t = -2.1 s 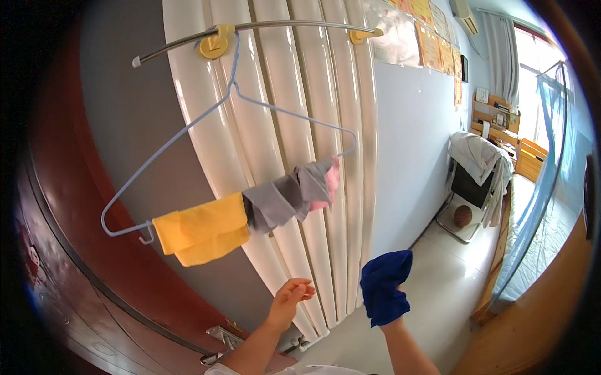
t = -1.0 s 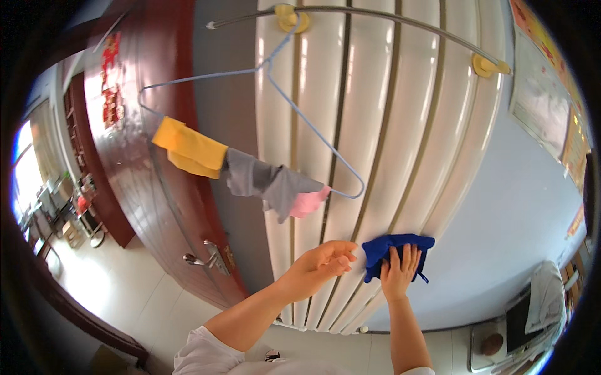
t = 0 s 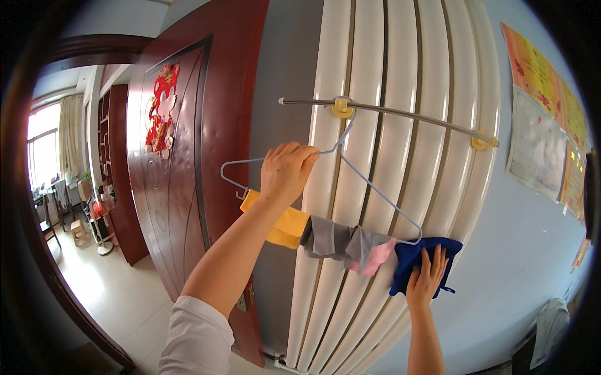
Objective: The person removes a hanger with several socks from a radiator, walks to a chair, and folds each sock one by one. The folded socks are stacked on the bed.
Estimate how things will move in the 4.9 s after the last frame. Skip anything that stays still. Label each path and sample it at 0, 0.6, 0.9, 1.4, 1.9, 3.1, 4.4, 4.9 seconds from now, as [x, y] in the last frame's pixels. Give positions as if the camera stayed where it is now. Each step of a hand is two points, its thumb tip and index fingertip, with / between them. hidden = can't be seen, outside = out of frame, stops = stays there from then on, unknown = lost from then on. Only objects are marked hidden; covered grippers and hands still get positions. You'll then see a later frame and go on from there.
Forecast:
light blue wire hanger: [324, 183] [354, 207] [338, 266] [335, 278] [333, 268] [335, 285] [261, 342] [222, 339]
dark blue towel: [423, 262] [440, 245] [451, 248] [369, 255] [395, 245] [369, 304] [292, 344] outside
yellow cloth: [282, 223] [305, 243] [280, 275] [286, 299] [295, 295] [314, 306] outside outside
gray cloth: [325, 238] [349, 263] [321, 307] [325, 321] [328, 304] hidden hidden [244, 338]
gray cloth: [362, 247] [379, 276] [347, 323] [353, 334] [356, 311] [351, 315] hidden [248, 315]
pink cloth: [377, 258] [397, 284] [359, 332] [370, 342] [371, 319] hidden hidden [250, 300]
left hand: [314, 156]/[313, 155] [343, 189]/[342, 187] [334, 253]/[339, 251] [329, 265]/[331, 262] [323, 258]/[326, 256] [330, 284]/[329, 285] [257, 326]/[266, 333] [213, 330]/[221, 330]
right hand: [422, 267]/[426, 250] [446, 251]/[445, 235] [454, 247]/[462, 230] [388, 260]/[382, 242] [411, 246]/[408, 224] [385, 299]/[377, 277] [306, 340]/[294, 319] outside

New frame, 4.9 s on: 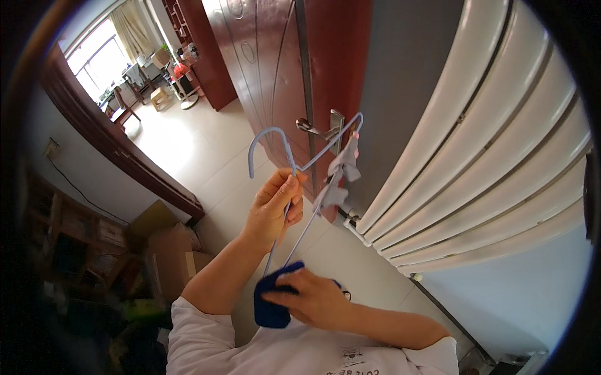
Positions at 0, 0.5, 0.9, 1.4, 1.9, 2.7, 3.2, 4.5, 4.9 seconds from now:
light blue wire hanger: [300, 192] [277, 217] [249, 232] [251, 262] [262, 263] [272, 224] [340, 252] hidden hidden
dark blue towel: [277, 295] [284, 233] [249, 251] [252, 276] [261, 276] [238, 257] [287, 276] [572, 287] hidden
yellow cloth: [331, 272] [331, 272] [331, 272] [286, 279] [285, 265] [319, 280] [407, 311] hidden hidden
gray cloth: [331, 195] [274, 220] [255, 228] [259, 258] [266, 255] [282, 229] [346, 258] [459, 346] [465, 327]
gray cloth: [346, 163] [295, 190] [261, 210] [262, 248] [271, 244] [306, 210] [351, 290] [461, 354] [466, 338]
pink cloth: [355, 142] [300, 177] [263, 199] [262, 240] [273, 236] [327, 199] [375, 287] hidden hidden
left hand: [290, 178]/[302, 180] [287, 239]/[275, 216] [255, 256]/[244, 241] [244, 273]/[249, 274] [254, 277]/[259, 274] [242, 273]/[240, 241] [278, 293]/[298, 253] unknown
right hand: [294, 307]/[270, 296] [299, 232]/[298, 219] [295, 240]/[290, 242] [296, 298]/[297, 298] [295, 277]/[292, 280] [323, 217]/[322, 218] [374, 302]/[380, 289] [463, 362]/[470, 362] [468, 345]/[479, 336]

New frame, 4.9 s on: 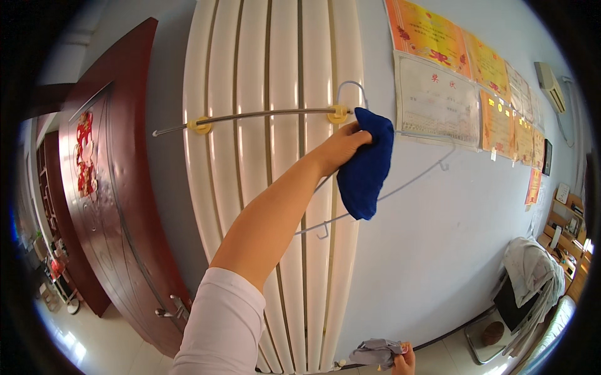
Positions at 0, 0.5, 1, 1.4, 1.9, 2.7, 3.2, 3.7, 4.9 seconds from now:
light blue wire hanger: [371, 159] [359, 191] [395, 201] [352, 175] [327, 186] stops
dark blue towel: [366, 164] [343, 197] [373, 209] [345, 184] [339, 222] outside [306, 370] outside [325, 353]
yellow cloth: hidden hidden hidden hidden [385, 337] [351, 320] [347, 327] [360, 327] [392, 318]
gray cloth: [374, 352] [365, 342] [361, 341] [374, 343] [380, 328] [320, 340] [309, 346] [300, 340] [340, 334]
gray cloth: [385, 354] [376, 344] [373, 342] [384, 346] [392, 331] [340, 363] [336, 367] [327, 365] [373, 347]
pink cloth: hidden hidden hidden hidden hidden [342, 341] [334, 348] [317, 346] [385, 346]
left hand: [371, 138]/[378, 132] [349, 186]/[350, 144] [386, 189]/[401, 170] [352, 166]/[360, 150] [332, 214]/[341, 192] [335, 347]/[343, 350] [330, 356]/[335, 354] [317, 344]/[326, 347] [351, 345]/[358, 341]
right hand: [393, 355]/[395, 343] [386, 346]/[387, 334] [383, 341]/[382, 333] [394, 345]/[397, 336] [404, 330]/[406, 322] [336, 367]/[338, 358] [361, 335]/[358, 331] [379, 322]/[378, 319] [410, 327]/[409, 324]

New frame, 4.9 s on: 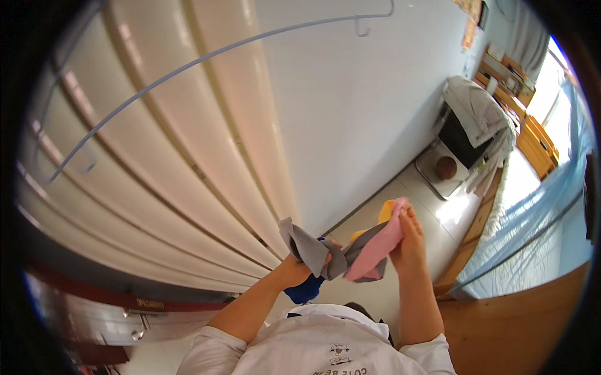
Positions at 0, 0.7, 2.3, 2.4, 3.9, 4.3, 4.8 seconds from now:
dark blue towel: [305, 284] [386, 225] [509, 167] [510, 168] [512, 168] stops
yellow cloth: [383, 214] [457, 209] [519, 174] [520, 174] [519, 165] [521, 165] [523, 174]
gray cloth: [308, 248] [463, 191] [524, 174] [525, 174] [521, 163] [523, 163] [525, 172]
gray cloth: [362, 251] [447, 215] [519, 176] [519, 176] [520, 168] [522, 167] [524, 177]
pink cloth: [378, 245] [463, 222] [523, 179] [524, 179] [523, 169] [524, 169] [526, 178]
left hand: [331, 258]/[334, 245] [403, 219]/[399, 214] [509, 156]/[510, 163] stops
right hand: [401, 209]/[396, 203] [480, 201]/[475, 196] [529, 179]/[528, 179] [530, 180]/[528, 180] [525, 164]/[524, 165] [527, 165]/[526, 165] [529, 173]/[528, 173]

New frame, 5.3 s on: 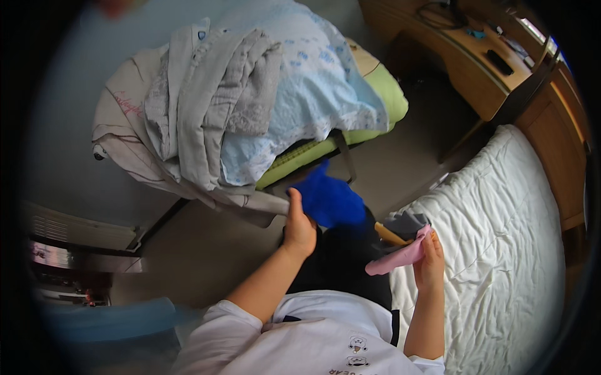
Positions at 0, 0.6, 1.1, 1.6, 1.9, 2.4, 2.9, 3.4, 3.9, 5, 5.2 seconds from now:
dark blue towel: [329, 199] [277, 173] [337, 139] [257, 189] [233, 201] [276, 170] [343, 142] [349, 222] [322, 230] [335, 215] [363, 195]
yellow cloth: [389, 235] [389, 207] [385, 201] [385, 221] [380, 220] [397, 212] [434, 223] [444, 222] [421, 232] [361, 212] [382, 138]
gray cloth: [407, 224] [400, 219] [409, 215] [409, 225] [399, 219] [391, 214] [409, 222] [414, 223] [404, 229] [380, 212] [401, 178]
gray cloth: [389, 249] [379, 243] [389, 237] [385, 246] [378, 243] [373, 236] [389, 243] [394, 243] [386, 249] [362, 239] [384, 211]
pink cloth: [399, 256] [392, 250] [401, 245] [399, 254] [391, 250] [383, 245] [396, 251] [403, 251] [394, 257] [373, 249] [396, 219]
left hand: [289, 189]/[312, 181] [276, 161]/[267, 160] [341, 142]/[335, 132] [247, 182]/[241, 176] [224, 185]/[218, 180] [275, 169]/[271, 161] [343, 153]/[344, 146] [334, 197]/[342, 196] [297, 202]/[315, 207] [329, 215]/[336, 200] [356, 200]/[362, 190]
right hand: [428, 234]/[422, 230] [421, 228]/[414, 226] [432, 223]/[426, 221] [429, 237]/[425, 228] [421, 232]/[416, 226] [411, 224]/[403, 224] [421, 232]/[414, 235] [428, 233]/[422, 234] [419, 237]/[413, 238] [405, 224]/[396, 212] [427, 186]/[414, 175]

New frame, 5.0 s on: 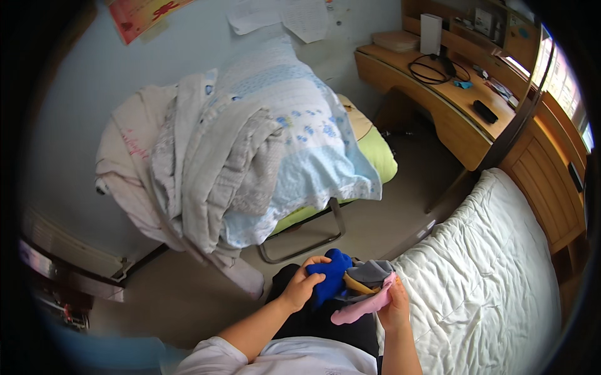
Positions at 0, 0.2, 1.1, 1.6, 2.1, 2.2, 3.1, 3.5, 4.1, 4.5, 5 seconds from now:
dark blue towel: [329, 275] [354, 256] [442, 184] [482, 144] [483, 135] [483, 135] [486, 120] stops
yellow cloth: [359, 284] [379, 216] [493, 112] [539, 125] [541, 145] [541, 144] [497, 246] [497, 252] stops
gray cloth: [371, 272] [391, 234] [485, 150] [516, 149] [517, 178] [517, 176] [468, 248] [455, 252] [467, 245] stops
gray cloth: [354, 296] [374, 272] [471, 185] [499, 170] [499, 200] [498, 198] [455, 287] [448, 294] [453, 286] [459, 286] [470, 272]
pink cloth: [364, 305] [386, 278] [486, 186] [509, 176] [506, 206] [505, 205] [465, 284] [451, 281] [448, 272] stops
left hand: [323, 276]/[330, 261] [349, 261]/[354, 251] [441, 176]/[443, 173] [482, 117]/[487, 126] [473, 103]/[471, 104] [470, 104]/[466, 103] [454, 265]/[450, 264] [440, 274]/[437, 267] [450, 269]/[449, 270] [447, 261]/[452, 268] [440, 259]/[445, 266]
right hand: [394, 282]/[386, 271] [414, 247]/[403, 237] [503, 161]/[493, 153] [523, 162]/[520, 158] [520, 195]/[516, 188] [520, 194]/[516, 187] [483, 273]/[482, 270] [453, 293]/[459, 290] [463, 289]/[462, 290] [461, 287]/[465, 285] [468, 283]/[464, 280]

